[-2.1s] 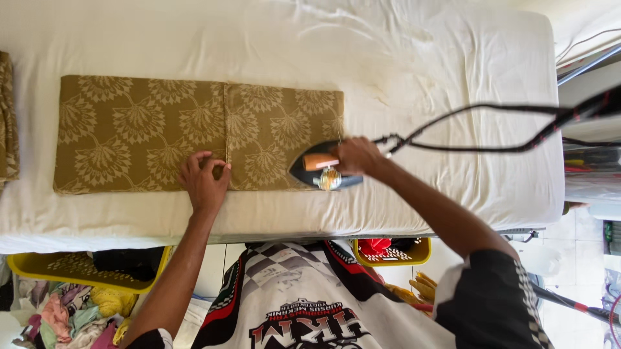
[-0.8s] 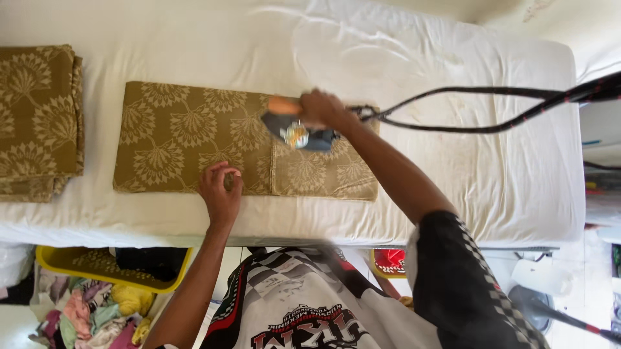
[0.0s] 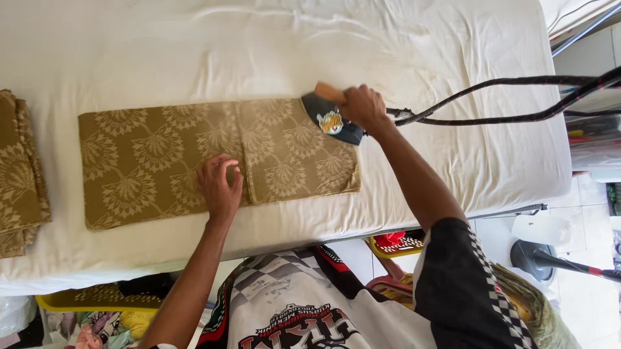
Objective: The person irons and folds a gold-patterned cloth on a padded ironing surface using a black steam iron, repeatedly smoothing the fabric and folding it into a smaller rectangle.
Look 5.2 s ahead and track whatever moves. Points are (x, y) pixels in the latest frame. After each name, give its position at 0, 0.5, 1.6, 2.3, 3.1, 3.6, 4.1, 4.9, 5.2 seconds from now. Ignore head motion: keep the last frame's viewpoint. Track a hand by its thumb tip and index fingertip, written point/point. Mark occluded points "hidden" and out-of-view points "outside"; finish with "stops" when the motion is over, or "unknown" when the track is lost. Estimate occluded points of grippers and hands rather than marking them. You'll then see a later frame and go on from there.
black steam iron with wooden handle: (334, 115) (312, 169) (332, 103) (313, 91) (317, 55) (321, 50) stops
left hand: (237, 170)/(236, 164) (246, 153)/(238, 139) (182, 150)/(191, 156) (229, 149)/(242, 145) (284, 150)/(291, 150) (355, 94)/(353, 93) (352, 95)/(350, 93) (349, 118)/(360, 109) (266, 131)/(271, 115)
right hand: (342, 104)/(346, 106) (324, 171)/(324, 166) (341, 94)/(346, 93) (319, 75)/(322, 73) (340, 19)/(337, 20) (363, 168)/(367, 170) (364, 182)/(367, 186) (366, 179)/(369, 170) (331, 175)/(329, 167)

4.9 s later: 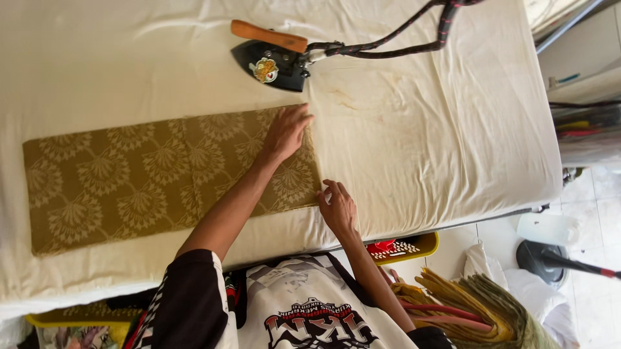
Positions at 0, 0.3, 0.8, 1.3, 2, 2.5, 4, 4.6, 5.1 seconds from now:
gold floral-patterned cloth: (173, 176) (173, 176) (173, 176) (161, 179) (216, 153) (252, 163) stops
left hand: (301, 130)/(312, 120) (208, 150)/(211, 133) (35, 247)/(19, 236) (23, 245)/(20, 246) (258, 197)/(253, 194) (315, 195)/(318, 185) (201, 149)/(195, 129) (206, 145)/(203, 125) (207, 151)/(199, 127)
right hand: (318, 194)/(322, 185) (280, 193)/(276, 184) (87, 169)/(80, 165) (15, 151)/(13, 154) (223, 79)/(220, 79) (298, 118)/(301, 99) (216, 218)/(214, 216) (189, 228)/(197, 231) (185, 228)/(189, 235)

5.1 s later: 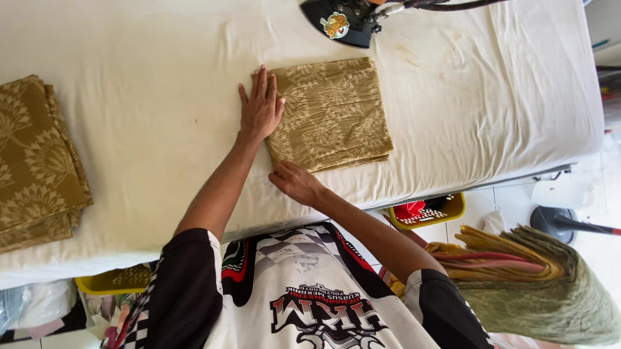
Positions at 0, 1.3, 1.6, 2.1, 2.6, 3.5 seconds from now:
black steam iron with wooden handle: (342, 18) (342, 18) (342, 18) (342, 18) (342, 18) (351, 49)
left hand: (284, 102)/(276, 77) (377, 75)/(378, 58) (382, 76)/(384, 60) (382, 99)/(387, 77) (280, 78)/(265, 57) (281, 98)/(278, 79)
right hand: (274, 174)/(277, 181) (389, 135)/(394, 119) (390, 138)/(392, 123) (376, 139)/(381, 118) (345, 86)/(350, 61) (369, 26)/(359, 7)

